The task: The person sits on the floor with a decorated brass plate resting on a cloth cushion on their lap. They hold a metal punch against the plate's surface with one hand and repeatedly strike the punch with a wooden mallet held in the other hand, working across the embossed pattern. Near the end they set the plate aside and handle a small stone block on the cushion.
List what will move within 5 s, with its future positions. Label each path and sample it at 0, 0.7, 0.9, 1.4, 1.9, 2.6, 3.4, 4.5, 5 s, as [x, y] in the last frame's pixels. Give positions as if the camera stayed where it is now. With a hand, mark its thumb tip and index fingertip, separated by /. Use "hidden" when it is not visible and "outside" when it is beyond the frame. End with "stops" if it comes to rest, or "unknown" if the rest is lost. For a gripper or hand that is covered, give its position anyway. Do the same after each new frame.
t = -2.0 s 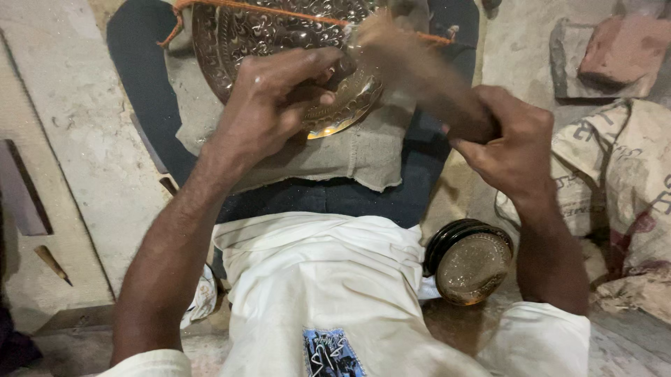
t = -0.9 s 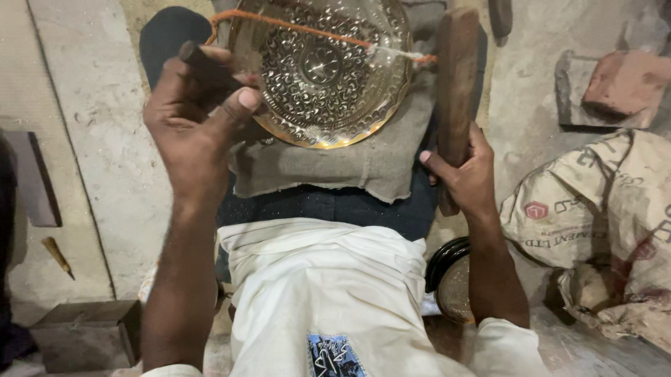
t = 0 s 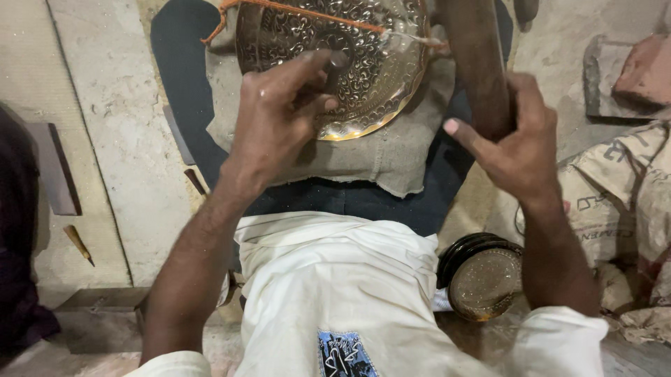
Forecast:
wooden mallet: [477, 58] [417, 48] [402, 55] [416, 60] [476, 64] [404, 82] [410, 59] [486, 67] [467, 77]
metal punch: [335, 67] [332, 69] [330, 74] [336, 67] [338, 69] [334, 78] [342, 72] [356, 64] [354, 67]
left hand: [334, 96]/[337, 60] [336, 93]/[334, 65] [333, 93]/[334, 60] [334, 91]/[336, 69] [333, 92]/[338, 68] [330, 95]/[337, 84] [344, 86]/[350, 61] [344, 87]/[353, 62] [338, 81]/[354, 64]
right hand: [446, 125]/[484, 81] [477, 90]/[474, 50] [484, 105]/[476, 67] [471, 117]/[489, 78] [458, 122]/[485, 70] [464, 143]/[475, 110] [459, 114]/[470, 75] [459, 123]/[490, 86] [466, 150]/[482, 113]

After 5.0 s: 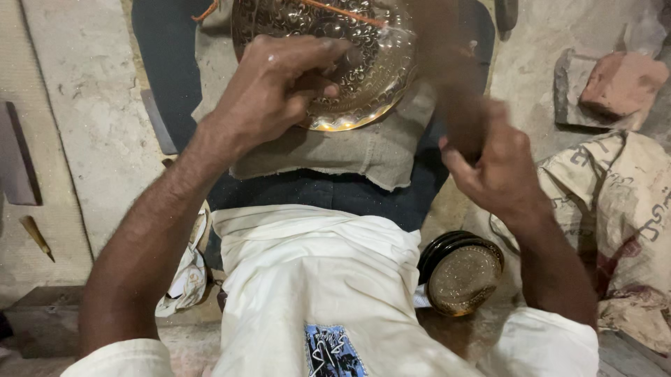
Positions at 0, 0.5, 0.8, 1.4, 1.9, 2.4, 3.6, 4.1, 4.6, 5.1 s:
wooden mallet: [453, 79] [438, 59] [430, 39] [423, 57] [446, 53] [423, 76] [512, 25] [468, 39] [359, 8] [333, 15]
metal punch: [346, 61] [334, 58] [331, 55] [333, 61] [337, 59] [327, 65] [161, 170] [326, 54] [318, 58] [310, 65]
left hand: [330, 74]/[346, 57] [325, 73]/[337, 47] [329, 74]/[334, 46] [332, 77]/[337, 53] [334, 83]/[340, 56] [309, 83]/[325, 53] [165, 157]/[158, 144] [336, 79]/[337, 40] [316, 75]/[331, 45] [318, 73]/[324, 58]
right hand: [449, 149]/[465, 114] [469, 107]/[494, 77] [466, 86]/[479, 49] [485, 109]/[489, 77] [483, 116]/[478, 83] [476, 130]/[483, 88] [454, 104]/[483, 78] [462, 103]/[488, 65] [450, 43]/[444, 6] [433, 62]/outside

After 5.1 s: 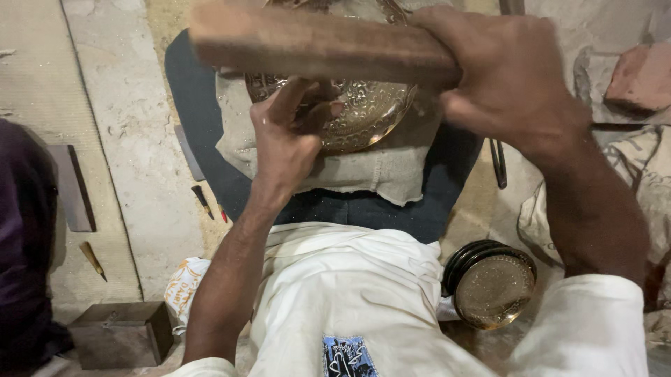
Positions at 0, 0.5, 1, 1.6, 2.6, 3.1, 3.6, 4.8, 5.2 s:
wooden mallet: [335, 47] [335, 30] [428, 29] [351, 40] [409, 36] [359, 80] [399, 22] [359, 20] [455, 34]
metal punch: [320, 92] [317, 84] [316, 78] [317, 85] [325, 76] [324, 70] [323, 65] [324, 63] [329, 63]
left hand: [327, 98]/[332, 85] [319, 103]/[327, 79] [319, 92]/[325, 72] [318, 96]/[327, 74] [316, 97]/[331, 65] [315, 100]/[319, 81] [333, 83]/[333, 63] [317, 78]/[335, 48] [316, 89]/[335, 55]
right hand: [436, 79]/[415, 17] [416, 73]/[400, 21] [446, 77]/[423, 16] [470, 67]/[451, 20] [454, 91]/[442, 35] [455, 101]/[442, 54] [415, 59]/[415, 13] [474, 60]/[451, 14] [479, 75]/[471, 29]

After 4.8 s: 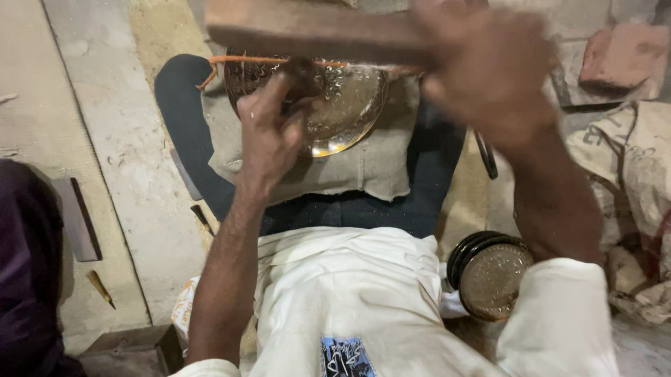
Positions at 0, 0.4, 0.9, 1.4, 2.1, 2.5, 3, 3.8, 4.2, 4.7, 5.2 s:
wooden mallet: [330, 31] [419, 34] [359, 59] [428, 47] [436, 43] [432, 41] [387, 66] [390, 59] [391, 47] [356, 54] [416, 3]
metal punch: [303, 75] [307, 74] [306, 88] [317, 64] [317, 64] [318, 65] [317, 75] [320, 74] [326, 66] [247, 54] [194, 31]
left hand: [299, 90]/[311, 60] [299, 100]/[312, 66] [311, 101]/[312, 82] [317, 79]/[323, 50] [316, 79]/[319, 62] [319, 79]/[322, 46] [318, 82]/[322, 60] [321, 84]/[326, 53] [321, 84]/[324, 59] [265, 76]/[254, 35] [208, 62]/[196, 13]
right hand: [442, 56]/[414, 17] [447, 70]/[433, 28] [448, 89]/[455, 64] [454, 98]/[471, 37] [436, 97]/[433, 37] [458, 106]/[463, 37] [468, 107]/[463, 54] [447, 95]/[453, 71] [439, 99]/[446, 55] [380, 111]/[395, 68] [389, 11]/outside

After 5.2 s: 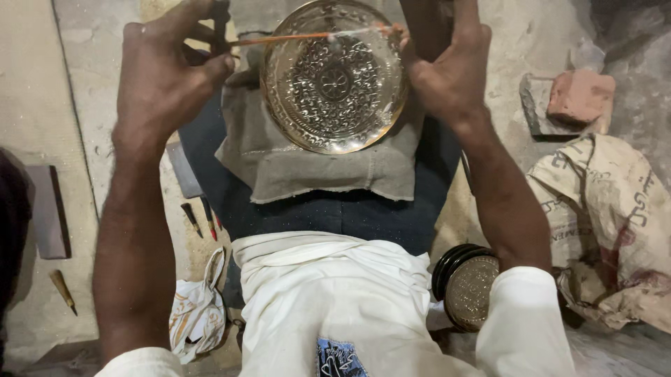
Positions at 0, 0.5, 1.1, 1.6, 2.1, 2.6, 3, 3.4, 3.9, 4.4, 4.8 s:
wooden mallet: [428, 26] [394, 54] [467, 59] [401, 93] [425, 68] [388, 87] [480, 62] [417, 79] [401, 109] [423, 97] [454, 69]
metal punch: [220, 26] [319, 97] [332, 96] [330, 103] [336, 95] [332, 102] [336, 96] [336, 97] [331, 104] [340, 97] [341, 96]
left hand: [229, 57]/[225, 10] [335, 125]/[329, 87] [320, 122]/[330, 96] [324, 120]/[334, 87] [329, 119]/[338, 85] [330, 117]/[336, 82] [328, 116]/[334, 87] [328, 120]/[336, 87] [317, 116]/[337, 89] [331, 117]/[334, 103] [334, 117]/[345, 89]
right hand: [403, 30]/outside [404, 105]/[424, 52] [443, 119]/[442, 66] [450, 120]/[448, 80] [463, 104]/[468, 60] [443, 118]/[444, 68] [443, 122]/[450, 83] [446, 131]/[458, 90] [441, 153]/[447, 105] [445, 146]/[459, 99] [435, 131]/[453, 89]

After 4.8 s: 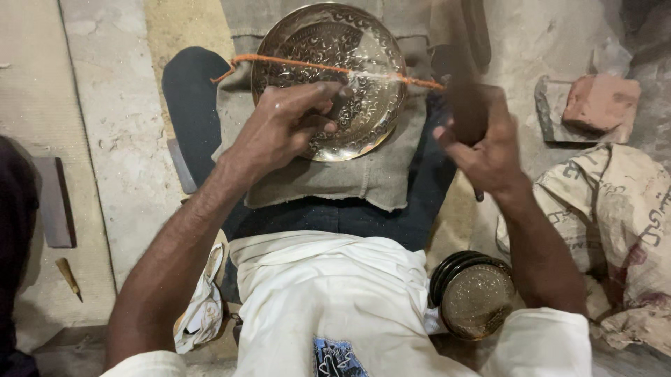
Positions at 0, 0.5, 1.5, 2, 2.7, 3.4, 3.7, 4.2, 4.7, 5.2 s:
wooden mallet: [461, 73] [442, 84] [352, 45] [356, 48] [363, 49] [449, 54] [480, 57] [451, 58] [378, 70] [402, 99]
metal punch: [341, 98] [303, 92] [318, 92] [319, 93] [320, 93] [324, 93] [327, 92] [328, 93] [327, 94] [291, 83]
left hand: [333, 119]/[345, 91] [315, 109]/[318, 86] [304, 111]/[320, 86] [309, 114]/[324, 86] [306, 112]/[324, 82] [311, 110]/[325, 83] [308, 109]/[325, 78] [311, 107]/[327, 82] [311, 110]/[325, 91] [303, 108]/[313, 90]
right hand: [439, 137]/[459, 94] [447, 124]/[474, 81] [423, 88]/[417, 51] [433, 82]/[417, 40] [430, 108]/[414, 59] [428, 104]/[447, 44] [422, 98]/[434, 49] [428, 107]/[443, 66] [424, 142]/[422, 95] [444, 157]/[448, 108]

